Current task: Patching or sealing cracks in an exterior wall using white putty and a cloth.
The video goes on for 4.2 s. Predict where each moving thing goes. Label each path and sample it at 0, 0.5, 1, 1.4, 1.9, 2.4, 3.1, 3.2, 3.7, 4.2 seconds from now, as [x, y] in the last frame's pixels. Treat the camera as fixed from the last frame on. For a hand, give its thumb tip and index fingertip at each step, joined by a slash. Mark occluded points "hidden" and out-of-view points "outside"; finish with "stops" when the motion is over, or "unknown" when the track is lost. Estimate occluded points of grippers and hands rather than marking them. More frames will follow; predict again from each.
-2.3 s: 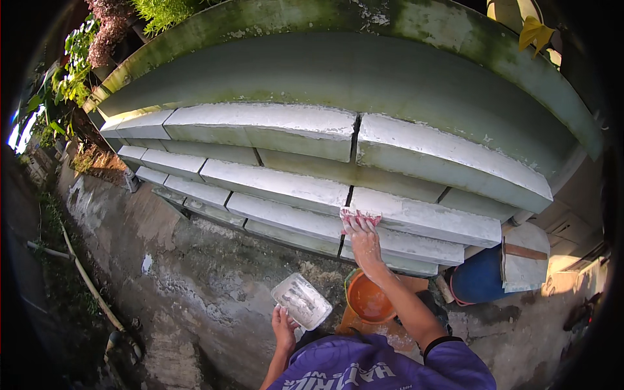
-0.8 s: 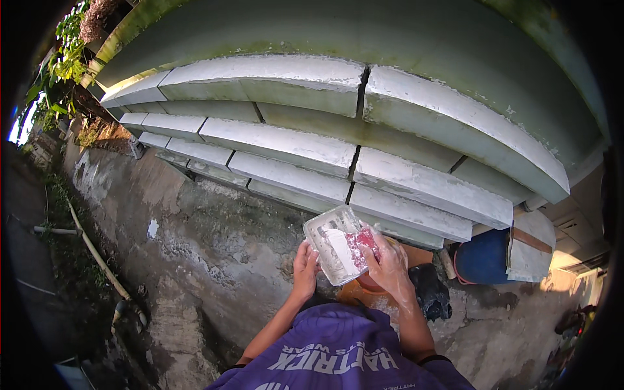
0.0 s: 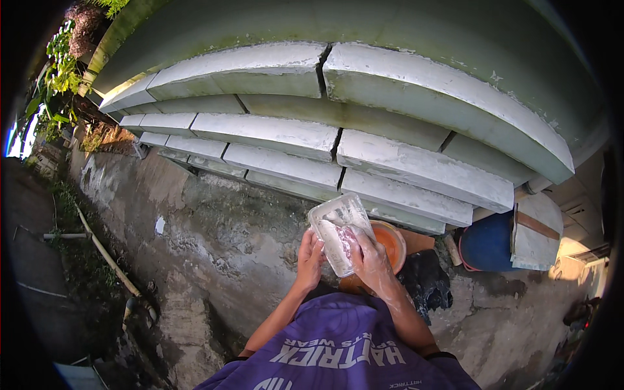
clear plastic putty tray: [340, 232] [341, 234] [338, 237] [332, 236] [328, 239] [321, 240] [308, 242] stops
red putty scraper: [344, 239] [353, 242] [339, 246] [331, 241] [329, 243] [362, 231] [411, 163] [409, 170] [418, 164] [406, 170]
left hand: [319, 240]/[318, 227] [320, 245]/[318, 231] [317, 247]/[314, 232] [312, 245]/[310, 231] [306, 241]/[310, 233] [297, 241]/[300, 233] [284, 245]/[286, 238] [284, 246]/[286, 240] stops
right hand: [353, 245]/[350, 230] [364, 244]/[364, 232] [346, 250]/[344, 237] [337, 241]/[339, 227] [335, 243]/[339, 231] [374, 232]/[382, 224] [407, 179]/[408, 158] [406, 188]/[406, 167] [416, 174]/[414, 162] [405, 179]/[400, 167]

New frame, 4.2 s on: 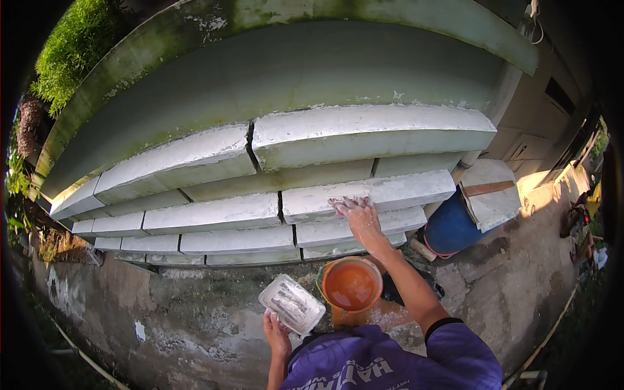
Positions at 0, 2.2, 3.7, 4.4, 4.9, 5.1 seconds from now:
clear plastic putty tray: [292, 304] [306, 303] [298, 305] [306, 301] [303, 301] [297, 303]
red putty scraper: [349, 205] [357, 190] [361, 209] [353, 196] [342, 205] [335, 214]
left hand: [273, 314]/[270, 309] [285, 313]/[283, 308] [281, 315]/[280, 312] [288, 313]/[286, 309] [285, 311]/[283, 308] [281, 314]/[280, 310]
right hand: [352, 213]/[344, 204] [360, 199]/[348, 192] [368, 216]/[357, 208] [355, 213]/[339, 197] [342, 221]/[330, 209] [340, 226]/[326, 213]

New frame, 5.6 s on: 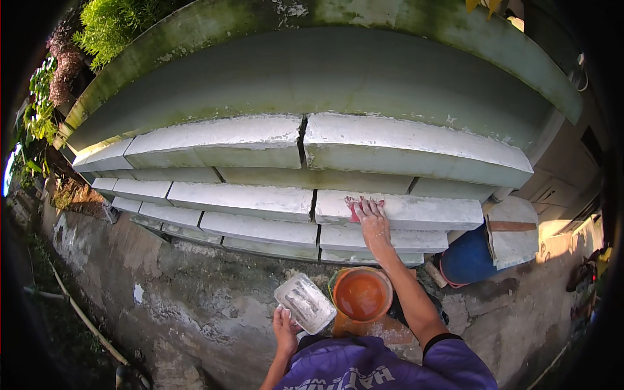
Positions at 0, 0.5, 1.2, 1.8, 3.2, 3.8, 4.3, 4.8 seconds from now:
red putty scraper: [365, 207] [346, 213] [339, 213] [375, 211] [375, 208] [388, 225] [385, 224] [375, 208]
right hand: [362, 219]/[356, 206] [346, 225]/[338, 211] [330, 231]/[328, 215] [368, 225]/[365, 212] [363, 222]/[361, 208] [389, 236]/[380, 225] [393, 231]/[381, 224] [375, 225]/[366, 216]

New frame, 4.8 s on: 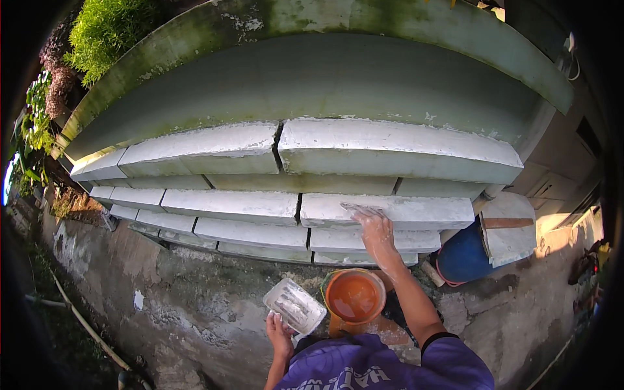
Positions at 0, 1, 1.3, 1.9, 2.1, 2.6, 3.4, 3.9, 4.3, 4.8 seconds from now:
clear plastic putty tray: [294, 306] [288, 303] [287, 298] [313, 280] [321, 279] [319, 278] [312, 275] [307, 275] [310, 279] [310, 281]
red putty scraper: [362, 210] [351, 211] [332, 246] [326, 281] [329, 282] [335, 283] [333, 292] [327, 290] [330, 282] [335, 282]
left hand: [275, 316]/[274, 312] [268, 312]/[268, 308] [269, 306]/[269, 301] [294, 290]/[288, 277] [302, 289]/[297, 277] [302, 289]/[296, 277] [298, 294]/[284, 280] [291, 294]/[279, 281] [303, 301]/[292, 286] [295, 296]/[284, 285]
right hand: [362, 226]/[353, 218] [345, 228]/[340, 218] [343, 264]/[331, 251] [335, 285]/[336, 272] [341, 286]/[341, 274] [345, 284]/[343, 276] [339, 298]/[340, 286] [331, 304]/[333, 286] [336, 289]/[344, 272] [341, 288]/[345, 268]

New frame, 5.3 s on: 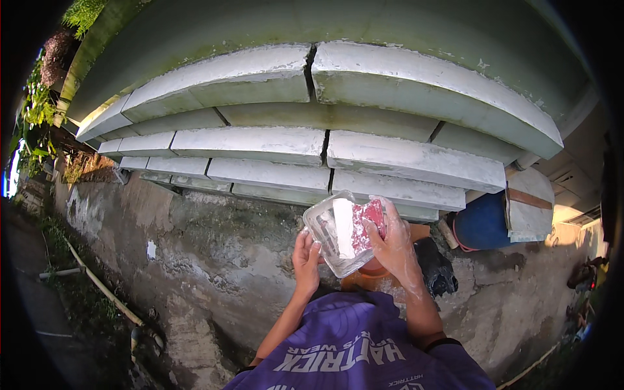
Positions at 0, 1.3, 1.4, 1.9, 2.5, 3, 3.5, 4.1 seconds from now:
clear plastic putty tray: [337, 233] [347, 238] [348, 240] [348, 246] [341, 243] [349, 247] stops
red putty scraper: [359, 226] [356, 227] [356, 227] [350, 241] [363, 244] [354, 251] stops
left hand: [316, 243]/[310, 228] [324, 241]/[319, 227] [325, 241]/[321, 228] [327, 246]/[325, 235] [316, 245]/[315, 236] [327, 251]/[325, 237] [332, 249]/[332, 238] [329, 247]/[330, 240]
right hand: [369, 224]/[377, 201] [365, 223]/[368, 205] [364, 223]/[366, 206] [356, 240]/[358, 225] [375, 241]/[380, 221] [361, 250]/[366, 233] [364, 243]/[368, 227] [364, 246]/[367, 228]

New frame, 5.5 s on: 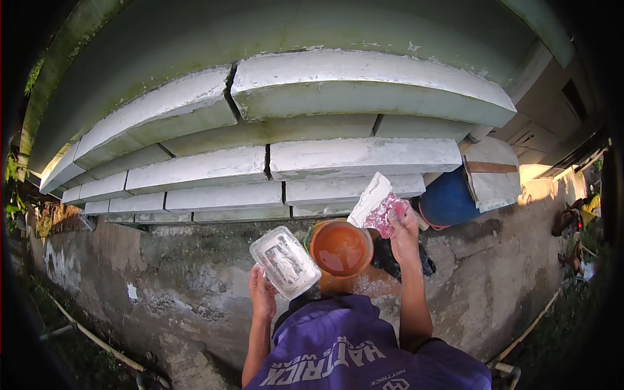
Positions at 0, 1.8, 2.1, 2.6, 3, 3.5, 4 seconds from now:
red putty scraper: [378, 206] [373, 172] [381, 164] [382, 170] [409, 157] [406, 160] [372, 166]
right hand: [391, 211]/[390, 200] [380, 178]/[370, 168] [386, 180]/[373, 166] [390, 182]/[375, 169] [411, 173]/[401, 159] [409, 176]/[399, 160] [378, 183]/[365, 171]

